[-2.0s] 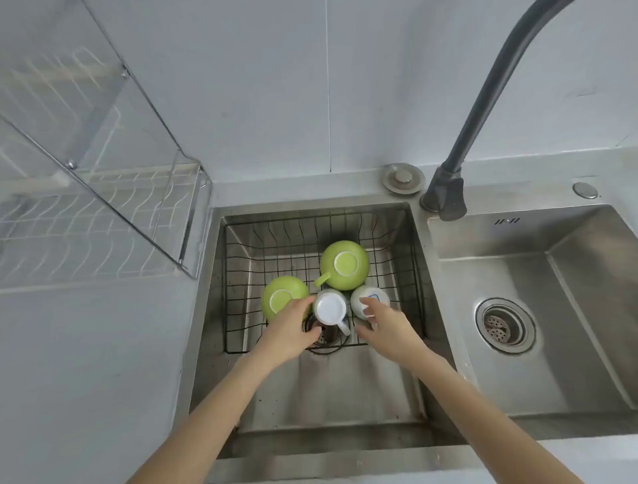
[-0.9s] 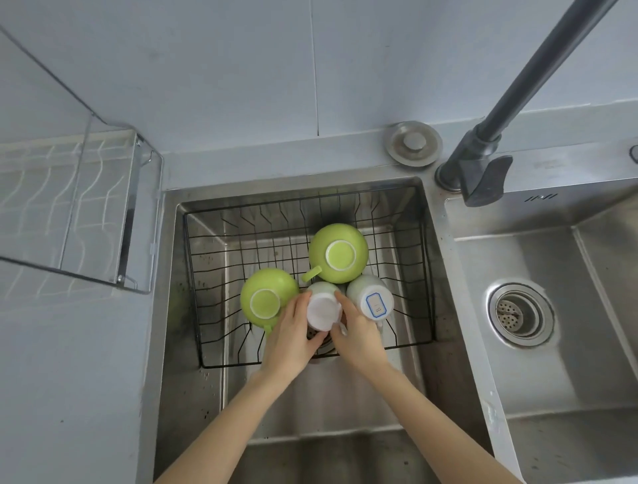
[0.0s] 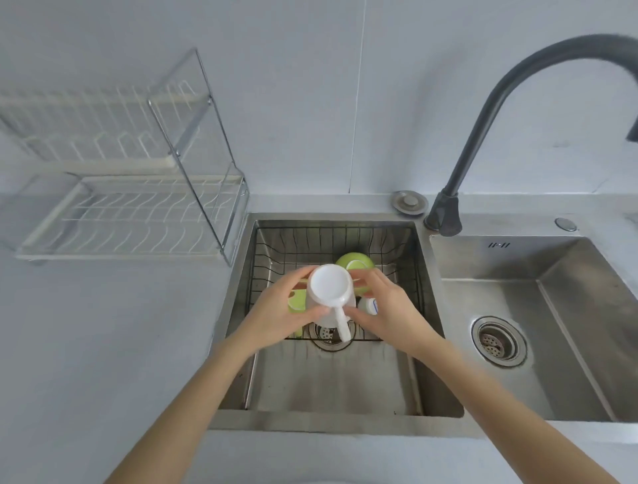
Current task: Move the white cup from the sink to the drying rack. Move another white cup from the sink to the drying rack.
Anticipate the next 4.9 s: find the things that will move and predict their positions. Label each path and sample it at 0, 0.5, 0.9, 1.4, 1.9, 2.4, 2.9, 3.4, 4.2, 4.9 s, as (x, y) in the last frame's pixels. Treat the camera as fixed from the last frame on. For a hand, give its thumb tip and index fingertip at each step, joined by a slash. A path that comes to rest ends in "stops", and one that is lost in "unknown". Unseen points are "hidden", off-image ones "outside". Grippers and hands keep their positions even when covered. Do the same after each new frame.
plain white cup: (330, 292) (263, 263) (155, 201) (28, 108) (66, 62) (134, 112) (147, 127) stops
left hand: (331, 309)/(324, 265) (256, 275)/(244, 232) (125, 206)/(132, 157) outside (35, 41)/(50, 15) (116, 96)/(129, 84) (131, 118)/(143, 103) (75, 72)/(87, 40) (213, 98)/(214, 58) (344, 241)/(334, 213)
right hand: (339, 307)/(342, 273) (275, 273)/(279, 233) (162, 210)/(169, 165) (33, 112)/(48, 63) (59, 53)/(66, 3) (127, 106)/(141, 80) (136, 120)/(151, 95) (109, 72)/(113, 43) (299, 130)/(304, 83) (381, 251)/(382, 228)

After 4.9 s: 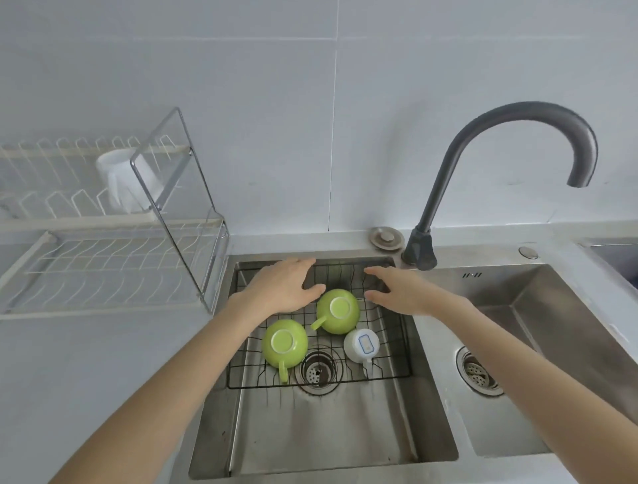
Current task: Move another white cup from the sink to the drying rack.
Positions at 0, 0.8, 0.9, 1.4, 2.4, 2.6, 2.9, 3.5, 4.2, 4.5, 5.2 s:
white cup with blue label: (362, 345) (360, 342) (361, 343) (361, 344) (348, 317) (330, 309) (263, 288) (48, 240) outside outside (17, 179)
left hand: (327, 284)/(317, 255) (350, 350)/(344, 328) (354, 352)/(348, 328) (364, 358)/(352, 327) (352, 339)/(342, 294) (334, 337)/(325, 284) (256, 315)/(265, 262) (39, 246)/(34, 221) outside outside (16, 190)/(23, 158)
right hand: (364, 292)/(363, 267) (365, 336)/(370, 326) (365, 337)/(369, 327) (364, 338)/(370, 327) (355, 333)/(348, 295) (335, 330)/(327, 284) (274, 308)/(268, 256) (62, 237)/(76, 191) outside outside (6, 176)/(29, 156)

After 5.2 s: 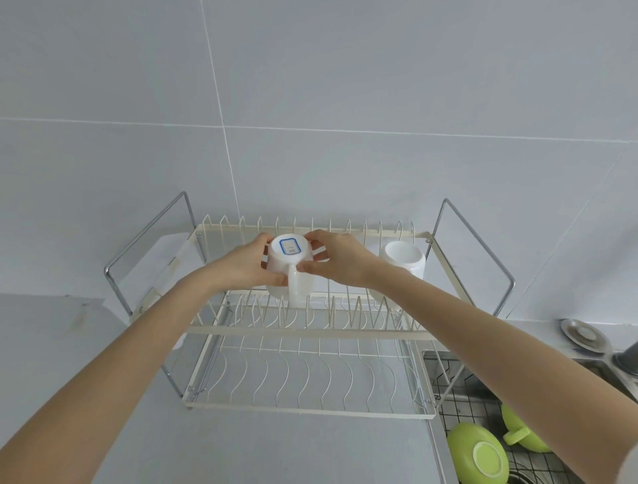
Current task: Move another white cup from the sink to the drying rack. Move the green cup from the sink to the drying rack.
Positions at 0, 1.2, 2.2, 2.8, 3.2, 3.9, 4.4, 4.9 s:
green cup: (525, 429) (525, 429) (525, 429) (525, 429) (525, 429) (528, 418) (527, 419) (543, 423)
left hand: (294, 279)/(285, 241) (341, 242)/(318, 186) outside/(609, 260) outside/(594, 304) (595, 387)/(551, 349) (541, 414)/(509, 393) (536, 414)/(507, 393) (553, 416)/(526, 400)
right hand: (297, 267)/(300, 242) (398, 268)/(391, 205) outside outside (617, 403)/(600, 370) (560, 425)/(555, 418) (559, 428)/(557, 420) (581, 424)/(574, 415)

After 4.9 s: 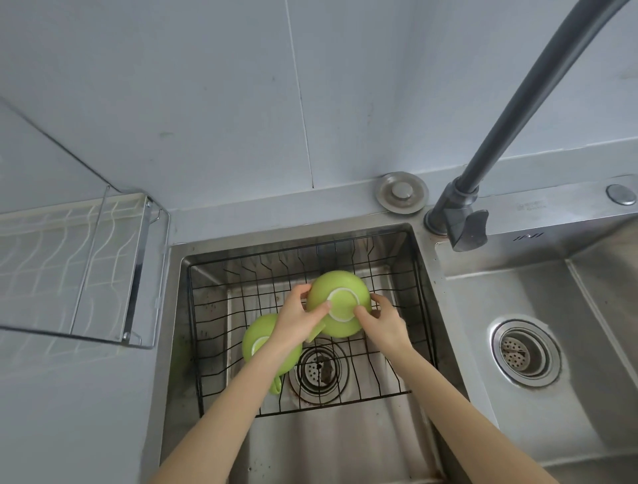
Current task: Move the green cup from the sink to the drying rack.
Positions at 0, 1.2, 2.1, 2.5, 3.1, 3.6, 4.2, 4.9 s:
green cup: (339, 303) (178, 453) outside (30, 328) (63, 308) (73, 288) stops
left hand: (330, 302)/(317, 286) outside/(114, 438) outside outside (31, 344)/(22, 294) (45, 323)/(30, 281) (20, 339)/(4, 294) (21, 459)/(32, 390)
right hand: (356, 306)/(369, 291) outside/(189, 397) outside outside/(30, 286) (29, 341)/(60, 276) (45, 322)/(72, 255) (35, 339)/(32, 267) (86, 455)/(100, 378)

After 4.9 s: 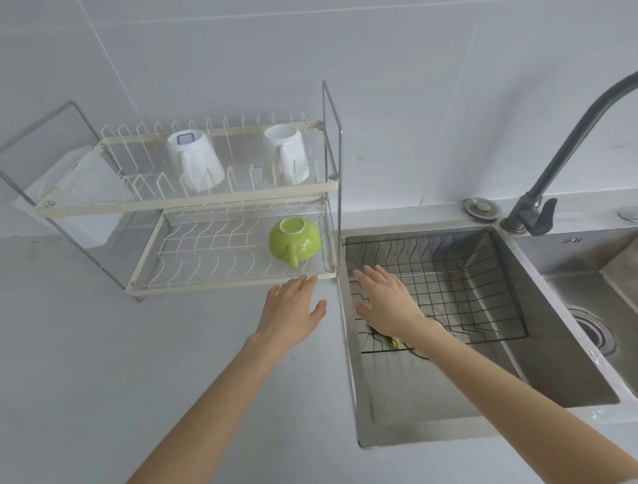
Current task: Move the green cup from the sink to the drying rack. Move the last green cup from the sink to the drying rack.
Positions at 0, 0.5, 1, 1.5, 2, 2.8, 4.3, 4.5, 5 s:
green cup: (393, 341) (393, 341) (393, 341) (388, 316) (387, 319) (409, 302) (268, 301) (254, 290) (229, 256)
left hand: (326, 295)/(317, 269) (414, 299)/(395, 271) (412, 303)/(394, 288) (395, 306)/(378, 298) (394, 307)/(374, 299) (421, 316)/(391, 276) (265, 328)/(240, 274) (249, 314)/(227, 264) (218, 269)/(205, 232)
right hand: (359, 299)/(357, 264) (438, 305)/(437, 275) (431, 302)/(432, 280) (409, 307)/(411, 296) (402, 306)/(407, 296) (429, 278)/(429, 276) (265, 323)/(287, 276) (250, 306)/(272, 264) (224, 260)/(245, 231)

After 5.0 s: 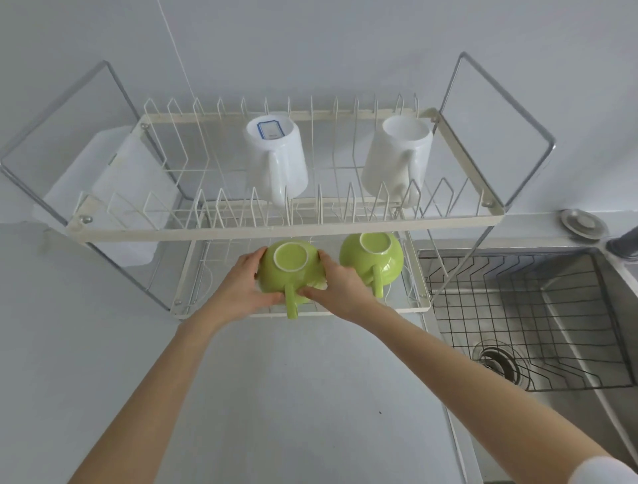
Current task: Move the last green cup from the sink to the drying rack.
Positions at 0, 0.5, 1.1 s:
green cup: (291, 270) (281, 261) (281, 261)
left hand: (288, 295)/(267, 243) (277, 280)/(265, 239) (275, 283)/(251, 238)
right hand: (297, 286)/(317, 245) (285, 275)/(308, 238) (293, 276)/(311, 239)

